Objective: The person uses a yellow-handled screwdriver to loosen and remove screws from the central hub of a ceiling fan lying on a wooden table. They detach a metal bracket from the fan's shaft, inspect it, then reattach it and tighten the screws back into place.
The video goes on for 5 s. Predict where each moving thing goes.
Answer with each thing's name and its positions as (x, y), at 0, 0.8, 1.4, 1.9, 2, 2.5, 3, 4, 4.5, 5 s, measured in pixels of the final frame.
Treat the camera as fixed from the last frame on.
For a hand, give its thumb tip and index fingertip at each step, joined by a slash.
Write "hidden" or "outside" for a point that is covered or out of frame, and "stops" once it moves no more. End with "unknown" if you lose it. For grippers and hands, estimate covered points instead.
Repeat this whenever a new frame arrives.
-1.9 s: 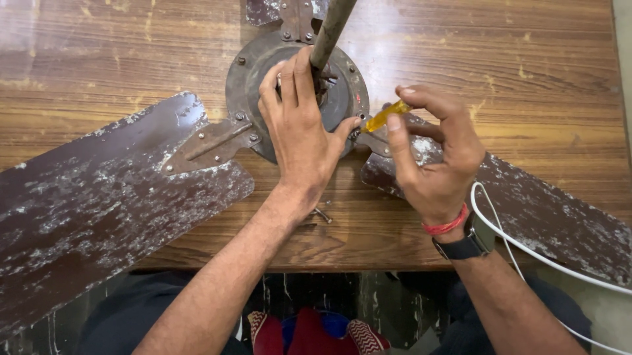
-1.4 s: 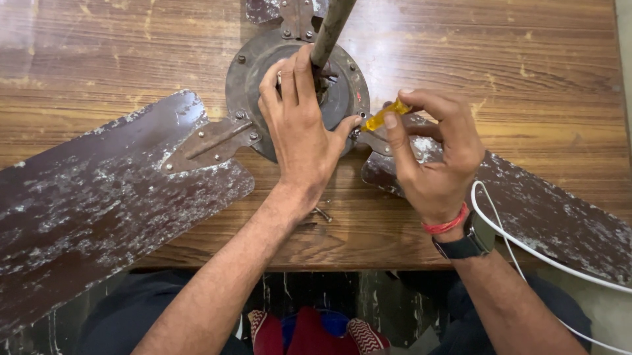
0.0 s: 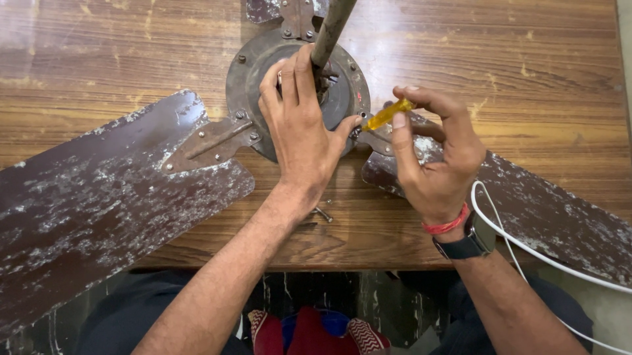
yellow-handled screwdriver: (382, 116) (382, 115) (383, 114) (382, 116) (382, 114) (383, 114) (382, 115) (391, 138) stops
right hand: (400, 112)/(410, 91) (396, 112)/(407, 91) (395, 113)/(409, 91) (393, 112)/(409, 89) (394, 112)/(409, 91) (394, 111)/(410, 90) (394, 113)/(409, 95) (356, 141)/(368, 128) stops

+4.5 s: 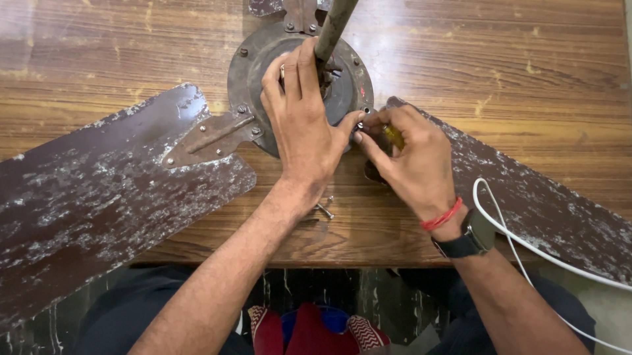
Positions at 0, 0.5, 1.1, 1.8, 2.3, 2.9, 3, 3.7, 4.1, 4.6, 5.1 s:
yellow-handled screwdriver: (393, 135) (391, 136) (390, 137) (389, 149) hidden hidden hidden (412, 130) (440, 97) (455, 88) (437, 82)
ceiling fan with shaft: (300, 88) (300, 88) (300, 88) (300, 88) (300, 88) (300, 88) (296, 88) (300, 87) (313, 79) (322, 81) (313, 85)
worn brown fan blade: (512, 197) (512, 197) (512, 197) (512, 197) (512, 197) (512, 197) (512, 197) (549, 171) (594, 180) stops
small metal screw: (360, 125) (359, 125) (358, 128) (358, 149) hidden hidden hidden (354, 188) stops
left hand: (360, 115)/(311, 42) (361, 115)/(311, 42) (359, 113)/(310, 41) (362, 116)/(308, 42) (363, 114)/(308, 41) (362, 114)/(308, 41) (362, 114)/(308, 41) (362, 116)/(310, 36) (353, 122)/(326, 32) (331, 123)/(331, 39) (354, 131)/(328, 41)
right hand: (359, 137)/(370, 123) (359, 133)/(369, 121) (361, 133)/(368, 123) (363, 159)/(363, 149) (355, 203)/(341, 190) (354, 200)/(334, 190) (350, 200)/(332, 187) (407, 132)/(393, 119) (415, 98)/(418, 73) (457, 70)/(466, 46) (441, 65)/(464, 40)

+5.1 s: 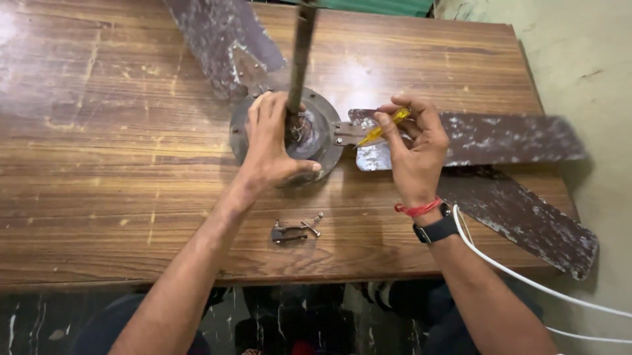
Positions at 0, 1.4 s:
yellow-handled screwdriver: (380, 129) (365, 131)
ceiling fan with shaft: (286, 135) (289, 152)
left hand: (324, 171)/(297, 102) (323, 140)/(311, 126)
right hand: (381, 117)/(395, 99) (371, 124)/(376, 101)

